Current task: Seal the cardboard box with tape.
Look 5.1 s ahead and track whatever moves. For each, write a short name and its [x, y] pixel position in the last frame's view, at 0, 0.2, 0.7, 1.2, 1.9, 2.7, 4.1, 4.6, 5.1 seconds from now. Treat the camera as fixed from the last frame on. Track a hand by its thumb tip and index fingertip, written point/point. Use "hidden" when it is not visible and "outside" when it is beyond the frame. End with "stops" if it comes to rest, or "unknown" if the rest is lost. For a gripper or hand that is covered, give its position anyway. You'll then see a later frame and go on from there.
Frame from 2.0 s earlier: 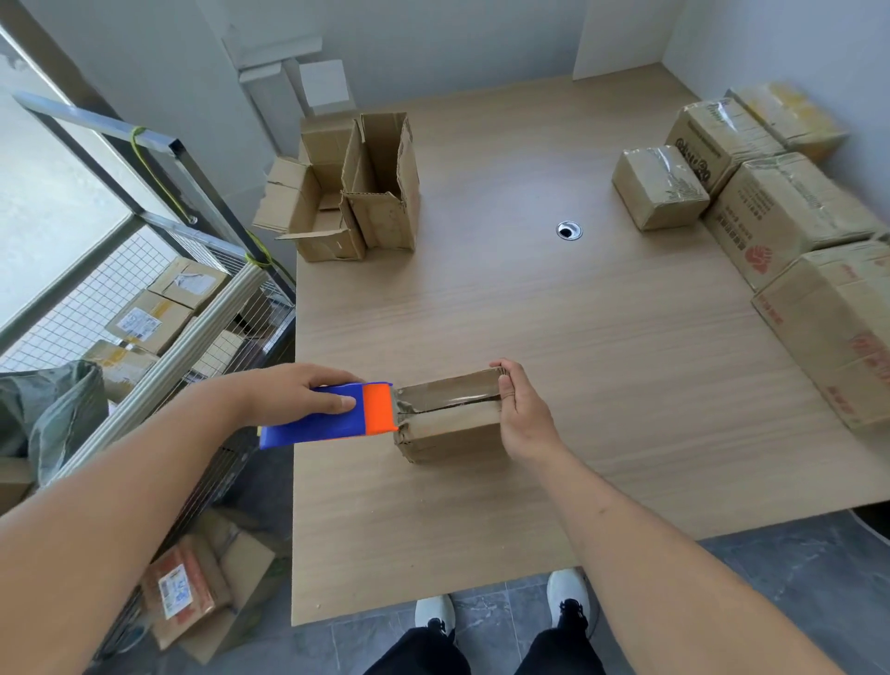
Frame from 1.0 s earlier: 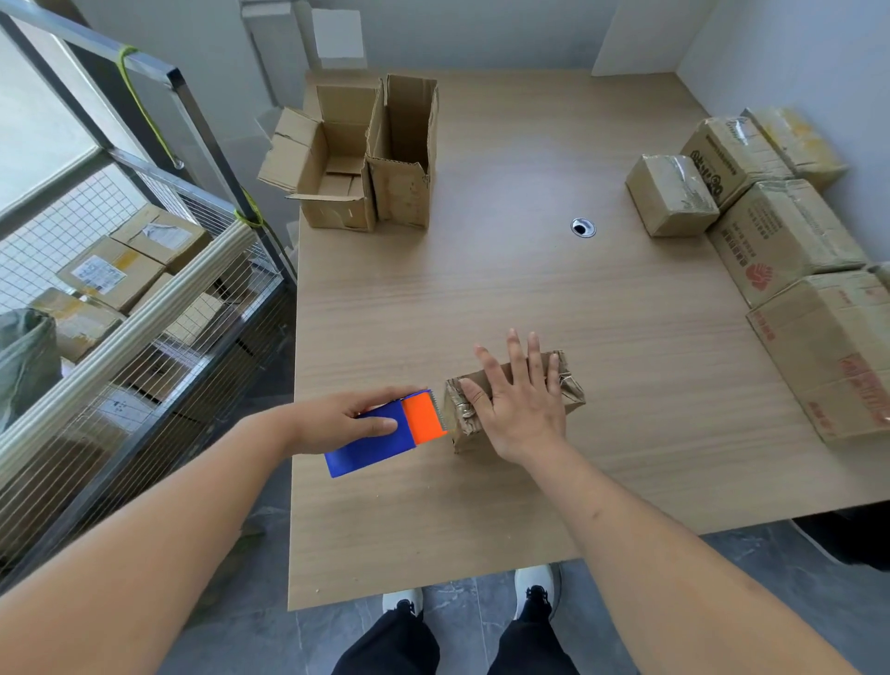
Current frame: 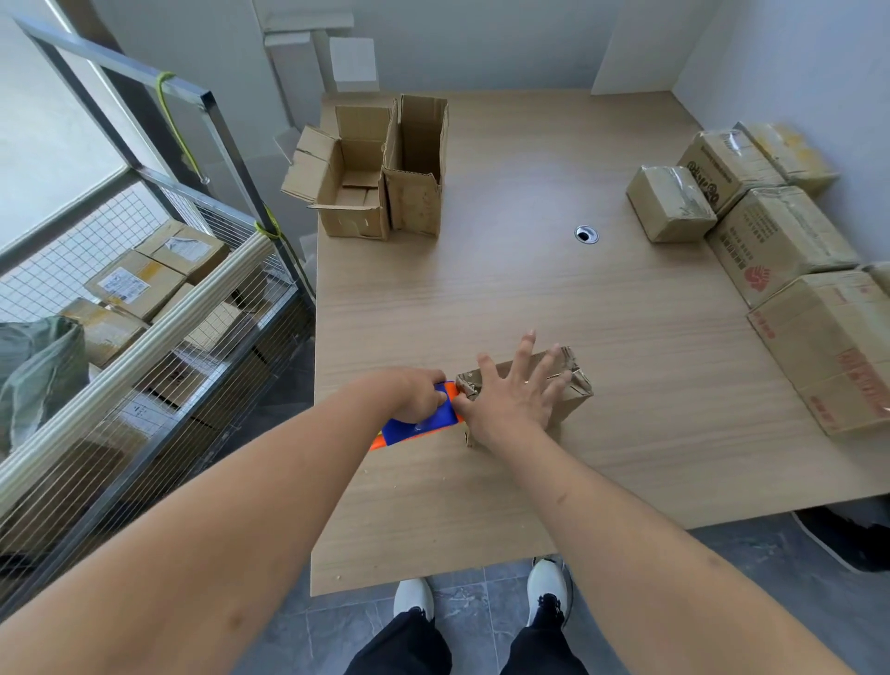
blue and orange tape dispenser: [416, 418] [409, 421] [401, 409] [464, 408] [486, 405] [479, 436] [428, 430] [433, 438] [389, 464]
small taped cardboard box: [524, 394] [524, 390] [490, 370] [498, 371] [498, 371] [498, 371] [490, 369] stops
left hand: [433, 396]/[437, 387] [419, 402]/[425, 388] [398, 418]/[421, 361] [450, 426]/[485, 368] [472, 425]/[515, 363] [473, 433]/[508, 378] [442, 417]/[469, 382] [441, 427]/[465, 389] [396, 452]/[416, 410]
right hand: [458, 389]/[484, 351] [463, 394]/[481, 352] [519, 417]/[489, 371] [505, 383]/[494, 378] [534, 350]/[513, 373] [533, 403]/[530, 403] [526, 395]/[509, 368] [501, 406]/[477, 391] [503, 405]/[479, 385]

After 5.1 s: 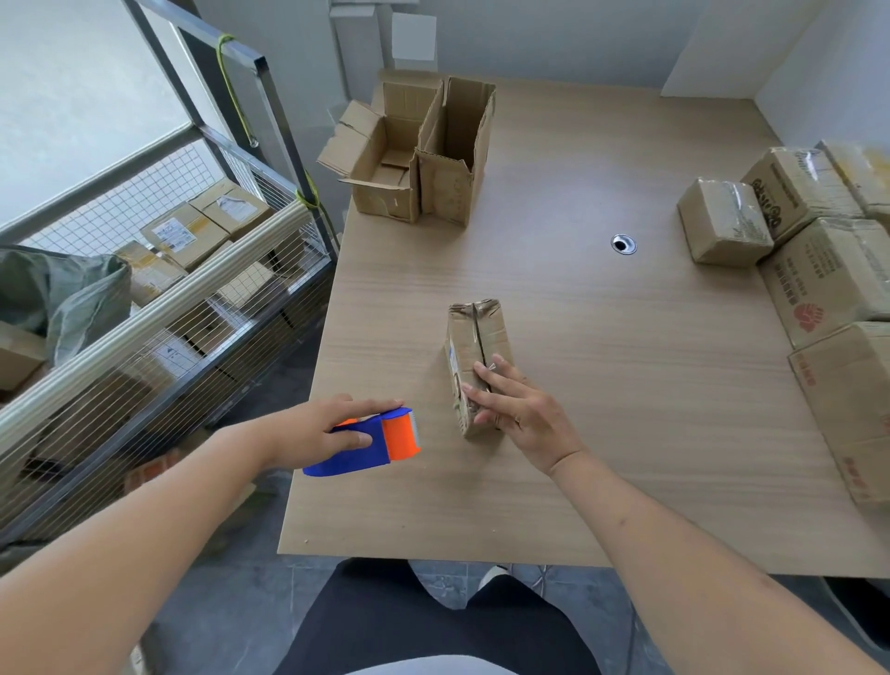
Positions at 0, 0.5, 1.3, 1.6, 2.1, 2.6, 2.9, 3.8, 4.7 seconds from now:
blue and orange tape dispenser: [363, 443] [400, 444] [416, 415] [394, 404] [370, 375] [386, 380] [403, 391] [435, 412] [408, 397]
small taped cardboard box: [480, 366] [468, 358] [473, 359] [489, 374] [494, 378] [491, 365] stops
left hand: [372, 432]/[400, 395] [418, 420]/[421, 397] [422, 398]/[419, 364] [388, 411]/[398, 363] [370, 398]/[393, 350] [380, 401]/[412, 357] [392, 407]/[430, 365] [421, 420]/[469, 369] [412, 384]/[454, 357]
right hand: [491, 406]/[470, 381] [446, 405]/[452, 387] [470, 418]/[466, 373] [524, 418]/[498, 375] [428, 391]/[478, 373] [495, 411]/[490, 384] [460, 383]/[458, 366] [481, 395]/[486, 396] [528, 406]/[533, 413]

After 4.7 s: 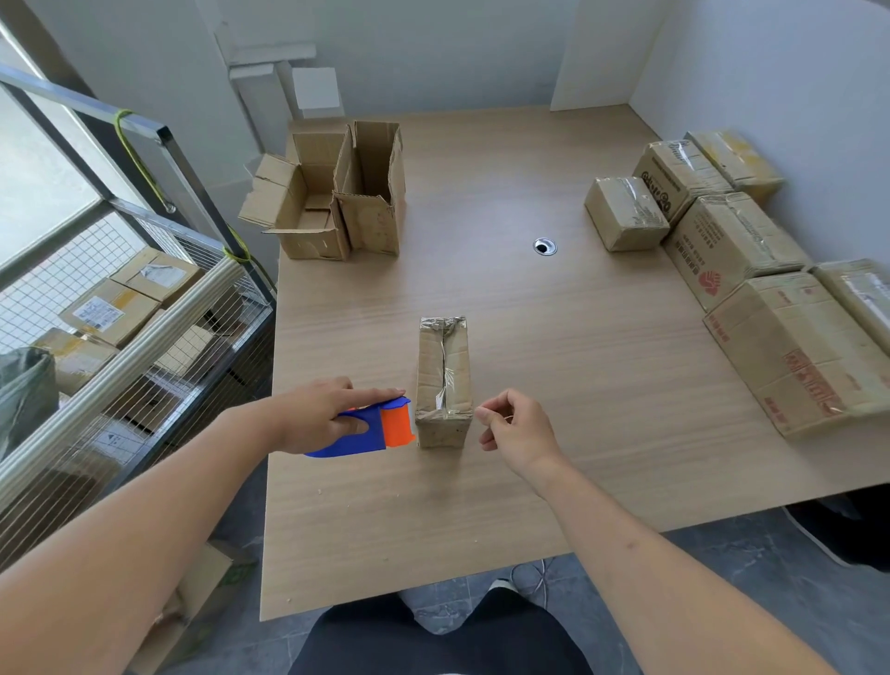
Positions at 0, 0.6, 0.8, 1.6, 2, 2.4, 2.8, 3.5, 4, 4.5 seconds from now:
blue and orange tape dispenser: [363, 429] [375, 421] [375, 422] [356, 435] [386, 442] [378, 426] [381, 440] [356, 446] stops
left hand: [366, 416]/[401, 381] [381, 404]/[418, 372] [382, 407]/[418, 375] [374, 410]/[389, 379] [393, 406]/[387, 407] [384, 423]/[379, 389] [384, 429]/[383, 391] [444, 420]/[451, 406] [448, 423]/[450, 411] [453, 428]/[452, 418]
right hand: [481, 412]/[487, 418] [468, 399]/[466, 358] [444, 413]/[428, 377] [414, 412]/[426, 385] [420, 411]/[429, 388] [424, 413]/[429, 385] [413, 426]/[430, 385] [470, 412]/[464, 405] [485, 414]/[476, 396] [481, 412]/[482, 387]

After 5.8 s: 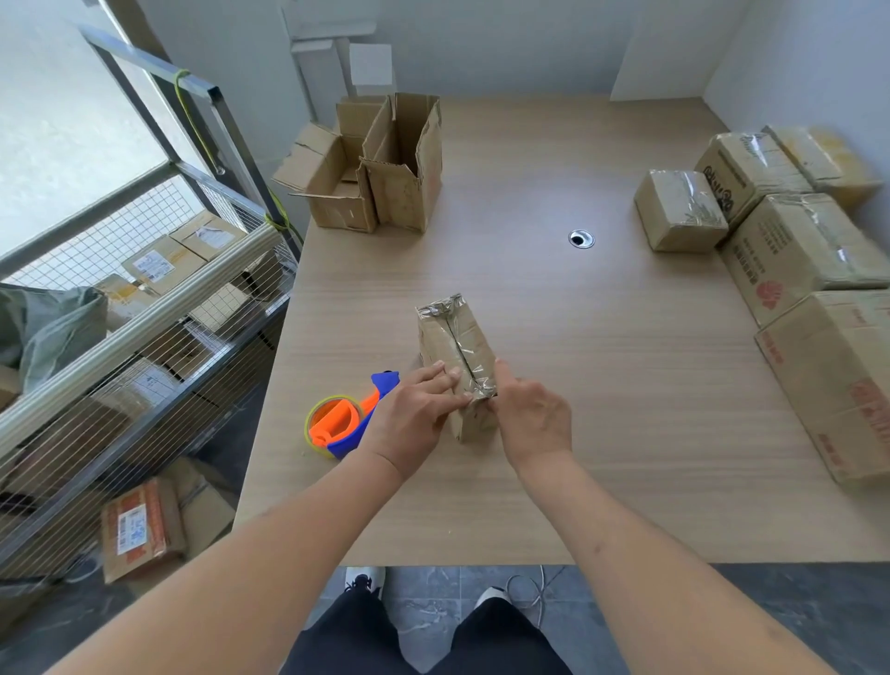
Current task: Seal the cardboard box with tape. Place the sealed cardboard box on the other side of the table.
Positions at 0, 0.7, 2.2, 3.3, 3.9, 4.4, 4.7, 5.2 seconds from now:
small taped cardboard box: [458, 366] [476, 386] [486, 369] [474, 361] [488, 339] [548, 263] [641, 247] [848, 280]
left hand: [442, 412]/[466, 398] [426, 386]/[452, 352] [472, 411]/[476, 398] [433, 389]/[440, 365] [420, 339]/[420, 295] [423, 238]/[440, 171] [526, 192]/[542, 114] [882, 240]/[854, 167]
right hand: [502, 392]/[502, 362] [528, 392]/[503, 348] [512, 414]/[507, 398] [460, 413]/[498, 357] [464, 358]/[482, 296] [479, 277]/[542, 197] [612, 240]/[703, 147] outside

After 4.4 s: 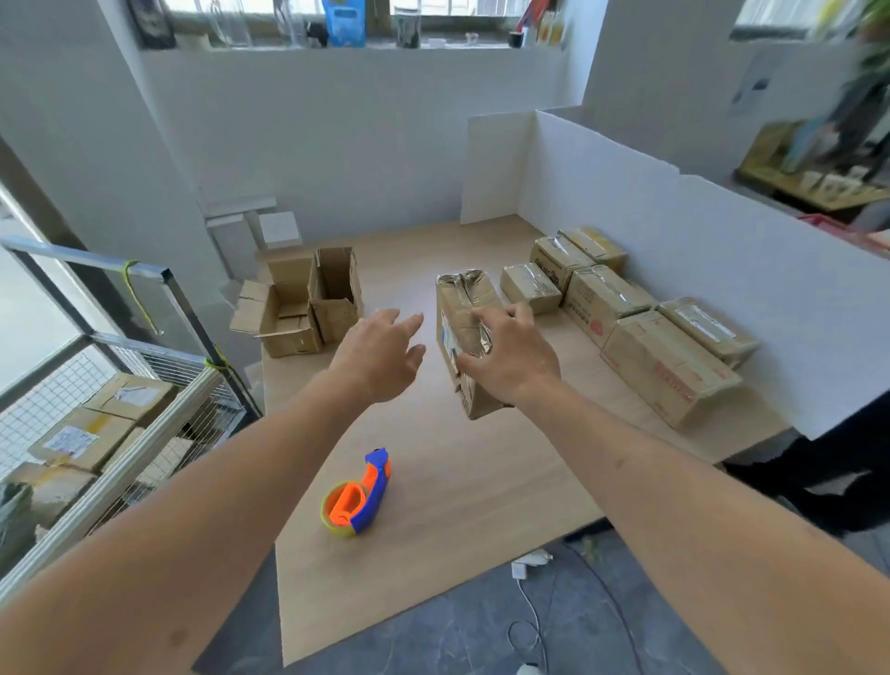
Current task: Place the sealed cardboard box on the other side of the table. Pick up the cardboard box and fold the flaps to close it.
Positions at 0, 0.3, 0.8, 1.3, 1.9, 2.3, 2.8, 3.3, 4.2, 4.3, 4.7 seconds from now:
small taped cardboard box: [474, 341] [519, 322] [612, 315] [609, 301] [573, 312] [563, 321] [574, 311] stops
left hand: [422, 343]/[417, 309] [469, 313]/[463, 278] [606, 300]/[588, 273] [605, 278]/[590, 262] [566, 287]/[555, 273] [562, 306]/[548, 294] [571, 295]/[556, 283] [540, 268]/[518, 258] [347, 296]/[332, 280] [344, 300]/[329, 283] [330, 311]/[317, 299]
right hand: [457, 355]/[473, 312] [511, 325]/[531, 282] [645, 310]/[652, 274] [634, 284]/[639, 257] [589, 295]/[592, 280] [573, 312]/[579, 296] [586, 294]/[583, 281] [556, 254]/[544, 237] [369, 289]/[368, 281] [362, 294]/[363, 287] [341, 308]/[344, 305]

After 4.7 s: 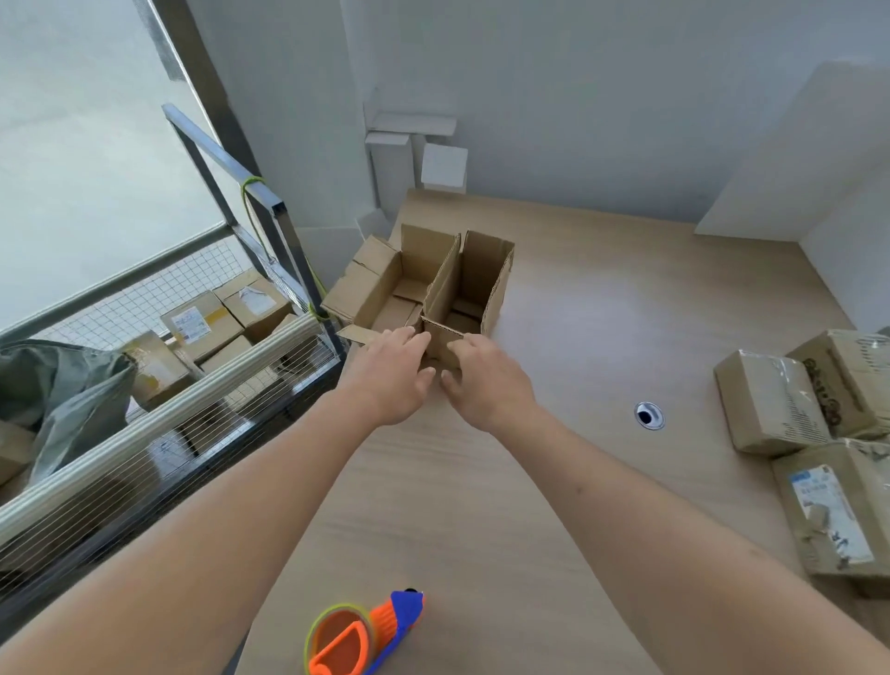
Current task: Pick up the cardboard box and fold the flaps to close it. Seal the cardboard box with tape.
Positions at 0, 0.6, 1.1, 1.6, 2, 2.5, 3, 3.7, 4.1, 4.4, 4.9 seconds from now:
blue and orange tape dispenser: [362, 639] [362, 639] [362, 639] [362, 639] [362, 639] [362, 639] [372, 621] [412, 617] [427, 624] [429, 621] [436, 597]
narrow cardboard box with red stamp: [470, 299] [480, 306] [490, 402] [525, 508] [510, 532] [503, 532] [497, 527] [446, 562] [443, 563] [440, 561] [448, 564]
left hand: [429, 368]/[423, 335] [412, 357]/[412, 333] [422, 406]/[439, 363] [465, 553]/[474, 554] [488, 619]/[500, 628] [487, 587]/[443, 533] outside/[378, 577] [374, 648]/[434, 570] [385, 639]/[467, 567] [390, 640]/[471, 568] [425, 615]/[483, 582]
right hand: [447, 372]/[456, 361] [461, 366]/[454, 362] [506, 488]/[480, 499] [606, 634]/[579, 634] [615, 652]/[577, 578] [544, 605]/[549, 566] [539, 603]/[530, 559] [494, 632]/[493, 581] [503, 622]/[480, 593] [489, 611]/[483, 607] [509, 593]/[503, 601]

